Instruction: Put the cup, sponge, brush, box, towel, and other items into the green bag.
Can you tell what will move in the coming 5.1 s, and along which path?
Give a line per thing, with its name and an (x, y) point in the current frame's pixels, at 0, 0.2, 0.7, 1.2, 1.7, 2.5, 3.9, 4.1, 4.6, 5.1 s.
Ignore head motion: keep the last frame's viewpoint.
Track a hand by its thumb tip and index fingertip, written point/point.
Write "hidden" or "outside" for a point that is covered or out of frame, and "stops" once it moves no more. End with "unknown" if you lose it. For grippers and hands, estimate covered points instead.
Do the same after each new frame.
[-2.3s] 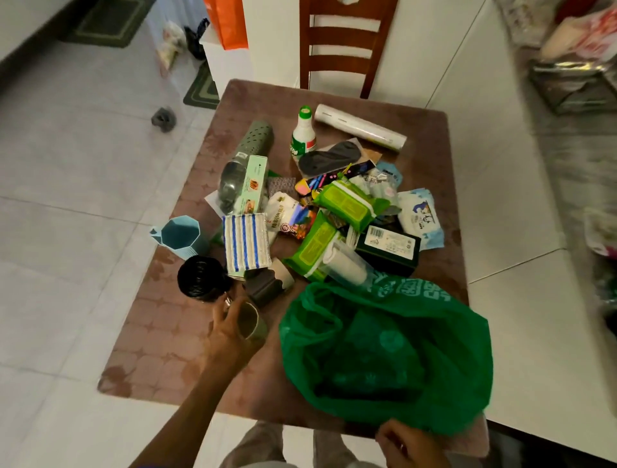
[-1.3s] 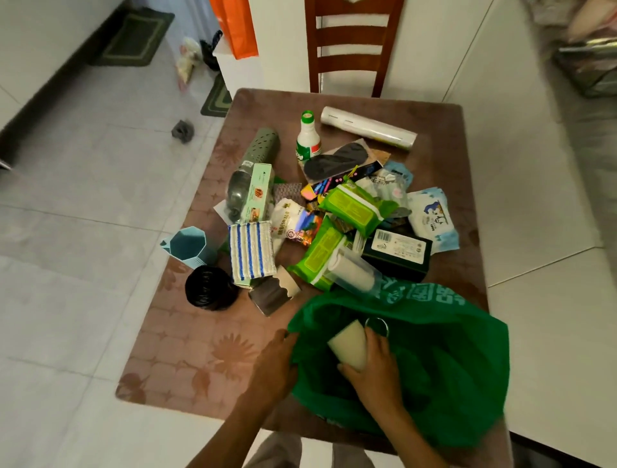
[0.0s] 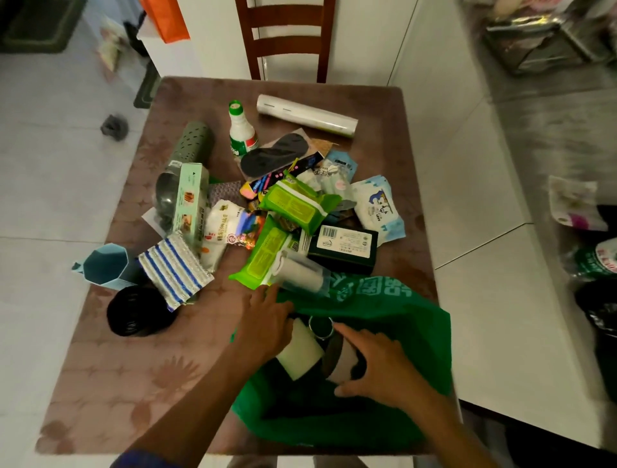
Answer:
green shopping bag: (347, 371) (348, 367) (327, 370) (326, 376) (337, 376) (351, 364) (346, 358) (337, 366) (329, 360) (325, 355)
brown and beige cup with ring: (339, 357) (350, 336) (335, 335) stops
lint roller in clear case: (300, 273) (300, 273) (287, 266) (288, 272) (368, 311) (324, 304) (308, 309) stops
black box with white label: (343, 247) (343, 247) (343, 247) (343, 247) (343, 247) (343, 247) (304, 411) (285, 397) (297, 380) (274, 356)
left hand: (295, 317)/(292, 312) (295, 312)/(289, 301) (276, 317)/(281, 306) (275, 339)/(280, 329) (271, 313)/(279, 290) (264, 326)/(286, 291) (258, 380)/(255, 321) (240, 403)/(245, 338) (220, 381)/(215, 321) (227, 380)/(229, 320)
right hand: (335, 387)/(337, 319) (347, 364)/(354, 313) (286, 281)/(285, 250) (278, 290)/(284, 252) (367, 268)/(357, 273) (346, 360)/(327, 331) (314, 448)/(313, 383) (295, 429)/(294, 373) (309, 414)/(318, 361) (263, 384)/(287, 348)

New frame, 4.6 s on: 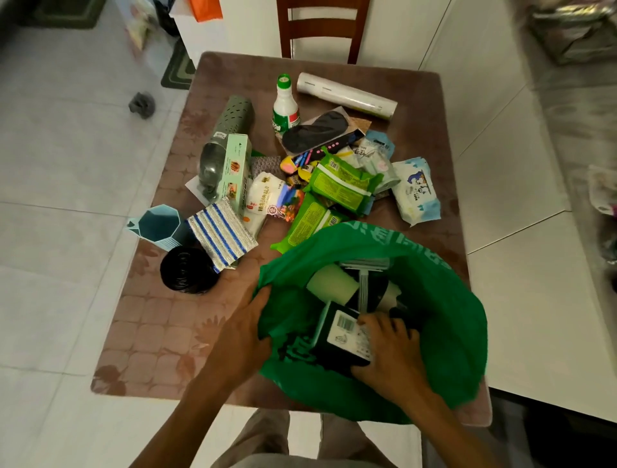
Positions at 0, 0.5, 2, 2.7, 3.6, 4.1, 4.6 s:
green shopping bag: (371, 323) (366, 319) (356, 321) (356, 321) (365, 303) stops
black box with white label: (345, 337) (325, 313) (318, 311) stops
blue-striped sponge cloth pack: (223, 234) (223, 234) (384, 295) (372, 331) (381, 325) stops
black roll of bin bags: (189, 270) (189, 270) (189, 270) (195, 269) (431, 281) (442, 277) (442, 277)
long pale green box: (233, 181) (233, 181) (233, 181) (233, 181) (233, 181) (233, 191) (242, 192)
left hand: (272, 333)/(270, 277) (279, 333)/(282, 278) (343, 342)/(367, 312) (213, 288)/(190, 265) (317, 317)/(326, 285) (246, 246)/(215, 229) (254, 259)/(242, 250)
right hand: (351, 372)/(359, 324) (308, 342)/(331, 310) (395, 307)/(399, 276) (391, 342)/(380, 309) (421, 301)/(438, 263) (388, 298)/(381, 277) (388, 279)/(389, 250)

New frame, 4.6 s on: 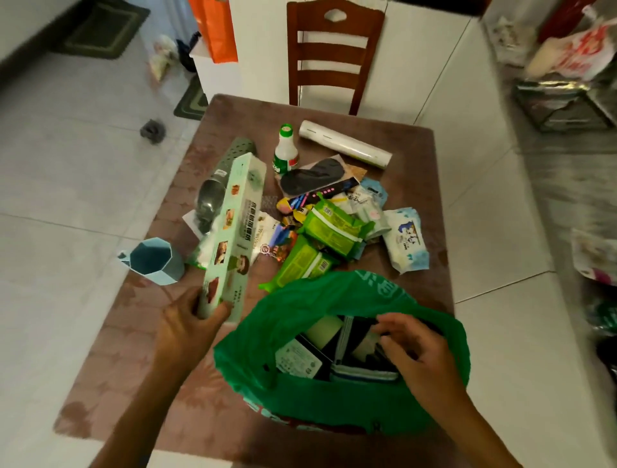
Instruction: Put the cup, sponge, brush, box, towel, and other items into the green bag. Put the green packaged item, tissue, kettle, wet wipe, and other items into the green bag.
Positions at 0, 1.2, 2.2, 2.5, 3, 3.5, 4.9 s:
green shopping bag: (342, 352) (355, 368) (339, 367) (351, 368) (369, 360) (348, 338) (348, 357)
long pale green box: (234, 236) (336, 343) (360, 350) stops
green wet wipes pack: (303, 264) (303, 264) (290, 265) (344, 268) (324, 301) (352, 304) (352, 304)
green wet wipes pack: (335, 227) (335, 227) (335, 227) (335, 227) (335, 227) (329, 222) (319, 372)
left hand: (239, 305)/(228, 293) (267, 336)/(274, 306) (266, 351)/(272, 298) (276, 331)/(276, 276) (290, 325)/(289, 265) (279, 323)/(284, 267) (277, 334)/(284, 282)
right hand: (370, 336)/(371, 308) (342, 314)/(337, 295) (300, 276)/(298, 236) (337, 310)/(354, 249) (332, 316)/(332, 282) (328, 252)/(337, 212) (417, 374)/(419, 364)

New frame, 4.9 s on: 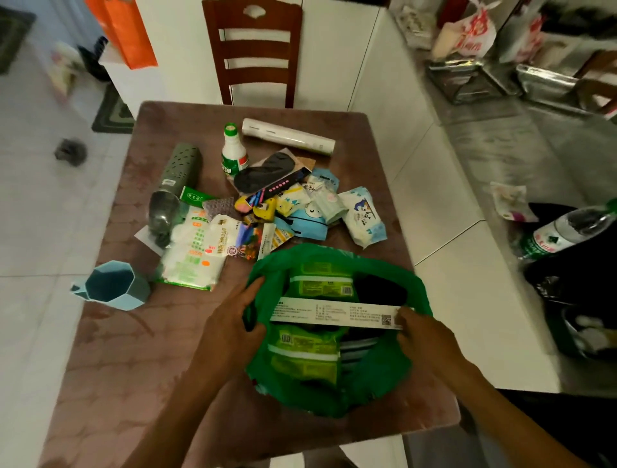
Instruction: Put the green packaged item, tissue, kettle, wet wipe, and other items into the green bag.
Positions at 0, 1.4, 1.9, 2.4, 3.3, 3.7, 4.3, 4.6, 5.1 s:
green shopping bag: (335, 328) (350, 324) (338, 326) (339, 333) (353, 319) (363, 314) (347, 325) stops
blue and white penguin wipes pack: (362, 216) (362, 216) (361, 215) (418, 225) (374, 281) (349, 287) (335, 285) (359, 271) (359, 271)
blue faceted cup: (116, 286) (116, 286) (116, 286) (116, 286) (116, 286) (116, 286) (145, 283) (327, 257) (347, 310)
left hand: (266, 323)/(263, 273) (333, 262)/(341, 247) (318, 269)/(333, 256) (327, 284)/(333, 242) (333, 259)/(355, 226) (304, 250)/(312, 223) (162, 285)/(132, 255) (331, 282)/(302, 228) (330, 329)/(332, 281)
right hand: (396, 329)/(396, 320) (419, 254)/(425, 257) (349, 216)/(367, 213) (410, 248)/(418, 215) (371, 286)/(356, 257) (339, 279)/(330, 255) (343, 298)/(335, 279) (384, 273)/(390, 218) (352, 317)/(348, 275)

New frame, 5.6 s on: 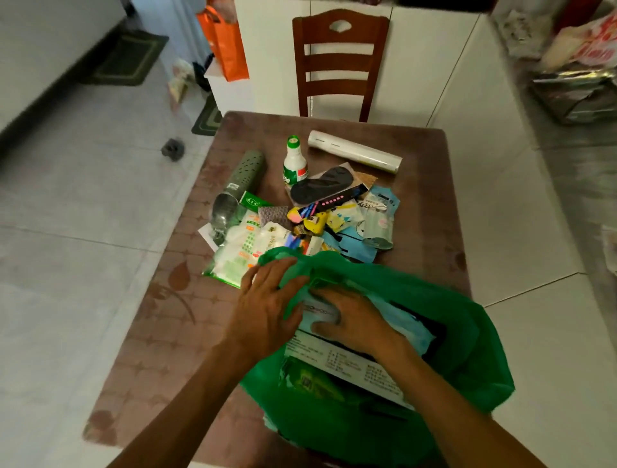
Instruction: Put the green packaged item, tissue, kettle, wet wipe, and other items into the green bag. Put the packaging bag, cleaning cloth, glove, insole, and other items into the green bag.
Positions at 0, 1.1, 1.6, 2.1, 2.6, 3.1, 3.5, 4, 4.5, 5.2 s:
white salt bag: hidden (266, 212) (371, 338) (368, 338) (365, 336) hidden hidden hidden hidden hidden
green and white disposable gloves pack: (238, 246) (238, 246) (238, 246) (251, 240) (244, 263) (364, 351) (360, 345) (362, 353) stops
flat white packet with green mat: (209, 234) (209, 234) (209, 234) (209, 234) (209, 234) (209, 234) (240, 244) (239, 244) (238, 240) (224, 221)
left hand: (298, 304)/(302, 274) (260, 207)/(267, 198) (259, 265)/(261, 252) (241, 253)/(242, 254) (173, 248)/(189, 233) (295, 313)/(298, 294) (249, 282)/(244, 266) (254, 268)/(244, 253) (240, 268)/(242, 259) (150, 188)/(145, 192)
right hand: (311, 322)/(312, 287) (378, 321)/(386, 279) (387, 344)/(407, 320) (376, 369)/(376, 350) (390, 305)/(422, 248) (334, 374)/(333, 326) (333, 364)/(337, 330) (301, 376)/(312, 348) (303, 352)/(310, 326) (334, 297)/(350, 260)

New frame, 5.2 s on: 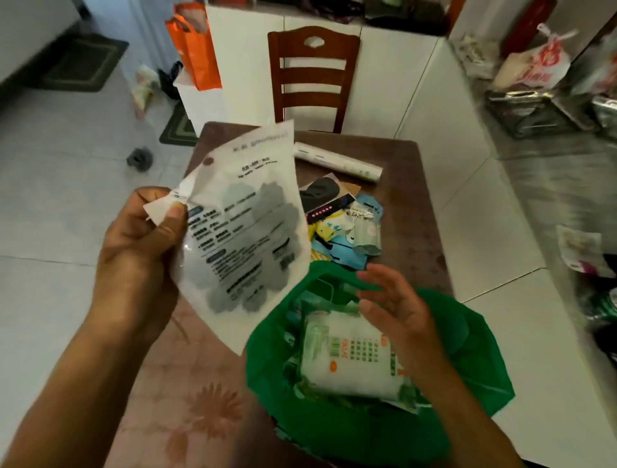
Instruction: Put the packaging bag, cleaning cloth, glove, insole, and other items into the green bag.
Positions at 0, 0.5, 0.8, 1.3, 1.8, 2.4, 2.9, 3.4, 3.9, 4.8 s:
green shopping bag: (376, 367) (372, 364) (373, 360) (362, 359) (366, 369) (383, 357) (379, 354) (348, 359) stops
flat white packet with green mat: (241, 236) (402, 292) (377, 301) (368, 301) stops
small pale green packaged item: (365, 234) (365, 234) (365, 234) (363, 231) (379, 218) (331, 283) (279, 356) (288, 364) hidden hidden
small yellow gadget: (304, 233) (304, 233) (304, 233) (304, 233) (304, 233) (304, 233) (304, 233) (311, 237) (301, 246) (342, 349)
yellow and white penguin wipes pack: (333, 226) (333, 226) (333, 226) (333, 226) (333, 226) (333, 226) (333, 226) (333, 226) (322, 229) (465, 317)
left hand: (179, 207)/(180, 212) (330, 287)/(336, 264) (326, 263)/(330, 256) (343, 266)/(341, 265) (289, 300)/(302, 299) (271, 321)/(297, 284) (263, 310)/(275, 298) (313, 251)/(313, 224) (304, 254)/(297, 244) (351, 369)/(348, 332)
right hand: (355, 304)/(363, 268) (422, 304)/(413, 293) (389, 330)/(370, 305) (378, 228)/(382, 215) (372, 227)/(387, 205) (272, 362)/(287, 302) (308, 358)/(303, 339) (342, 234)/(347, 221) (329, 233)/(335, 234) (535, 357)/(493, 344)

